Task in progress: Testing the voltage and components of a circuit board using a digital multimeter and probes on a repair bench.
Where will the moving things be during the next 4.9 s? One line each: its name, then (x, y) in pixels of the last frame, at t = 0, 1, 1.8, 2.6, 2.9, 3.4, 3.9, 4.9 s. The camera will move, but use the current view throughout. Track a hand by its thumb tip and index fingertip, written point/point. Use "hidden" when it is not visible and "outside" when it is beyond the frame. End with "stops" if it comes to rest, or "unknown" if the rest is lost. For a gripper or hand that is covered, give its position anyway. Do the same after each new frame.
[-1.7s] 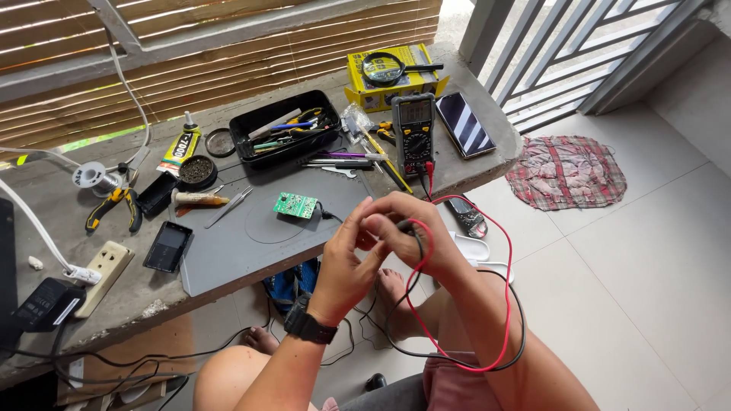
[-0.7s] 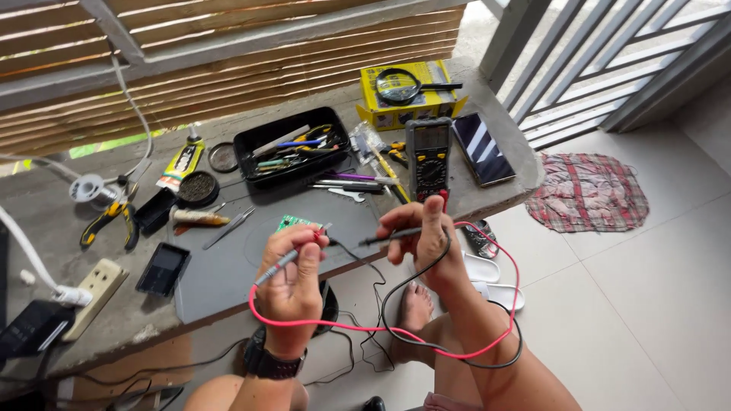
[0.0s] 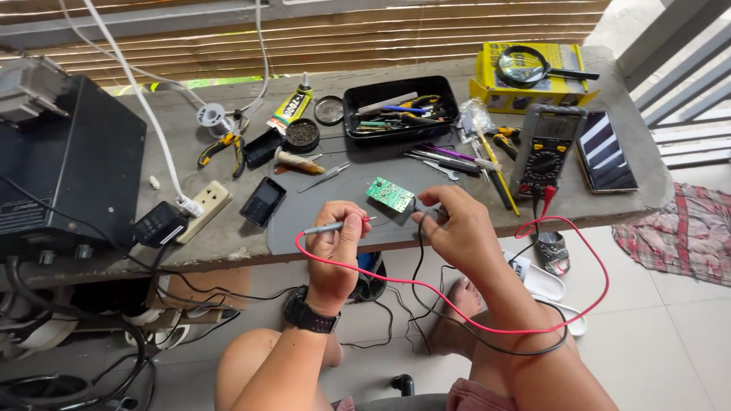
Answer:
red-lead multimeter probe: (333, 226) (313, 235) (326, 230) (382, 234) (407, 232) (399, 233) (398, 232) (330, 225)
black-lead multimeter probe: (427, 210) (426, 167) (434, 168) (560, 183) (548, 181) (544, 181) (546, 183) (448, 186)
green circuit board: (391, 194) (394, 168) (404, 167) (410, 171) stops
left hand: (351, 213)/(362, 220) (329, 223)/(343, 228) (341, 219)/(354, 226) (403, 225)/(413, 236) (432, 225)/(439, 235) (422, 226)/(428, 236) (421, 226)/(427, 236) (346, 211)/(357, 216)
right hand: (419, 213)/(421, 196) (431, 169)/(428, 180) (438, 169)/(429, 172) (548, 173)/(558, 174) (542, 166)/(552, 172) (541, 166)/(551, 171) (543, 167)/(552, 169) (436, 180)/(436, 179)

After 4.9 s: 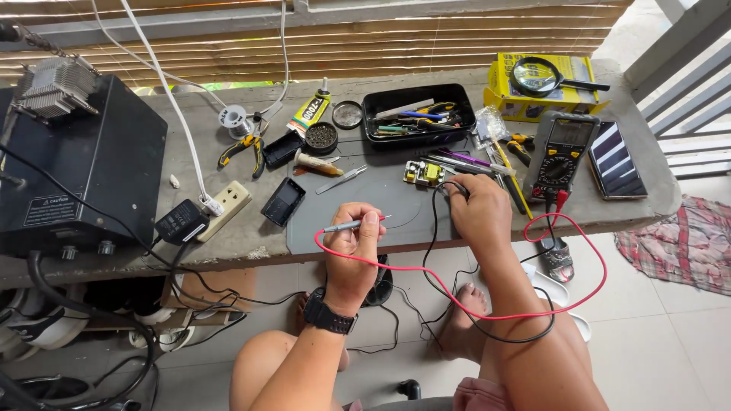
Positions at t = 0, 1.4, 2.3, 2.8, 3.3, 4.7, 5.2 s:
red-lead multimeter probe: (352, 224) (374, 192) (359, 208) (364, 206) stops
black-lead multimeter probe: (461, 190) (453, 222) (475, 208) (463, 182) (454, 179) (444, 181) (445, 179)
green circuit board: (424, 174) (419, 193) (411, 205) stops
left hand: (369, 210)/(378, 215) (396, 183)/(396, 182) (380, 202)/(377, 200) (388, 202)/(385, 201) (389, 201)/(385, 199) (392, 203)/(389, 202) (389, 205)/(388, 206)
right hand: (450, 183)/(450, 182) (443, 215)/(439, 211) (519, 196)/(469, 183) (453, 183)/(450, 173) (440, 177)/(438, 176) (426, 185)/(430, 182) (429, 185)/(429, 185)

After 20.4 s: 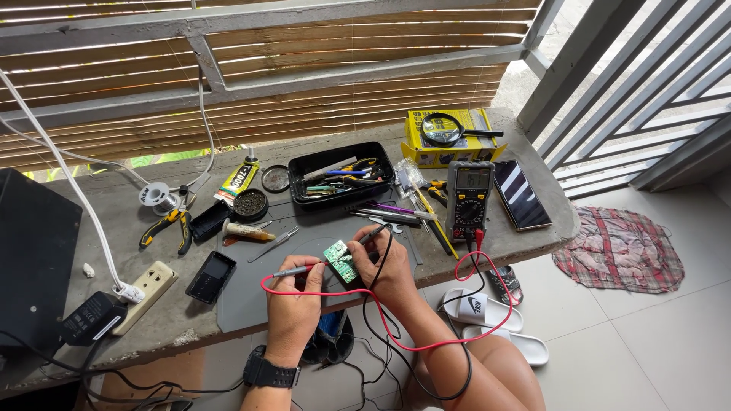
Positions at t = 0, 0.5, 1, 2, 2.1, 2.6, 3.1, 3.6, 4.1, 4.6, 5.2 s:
black-lead multimeter probe: (370, 234) (371, 234) (374, 237) (375, 243) (378, 241) (386, 241) (385, 274) (380, 274) (383, 273) stops
right hand: (351, 246)/(355, 243) (352, 245)/(355, 243) (355, 245)/(358, 243) (358, 248)/(362, 248) (362, 245)/(365, 246) (370, 244)/(372, 248) (367, 274)/(373, 269) (362, 271)/(367, 267) (364, 269)/(364, 263) stops

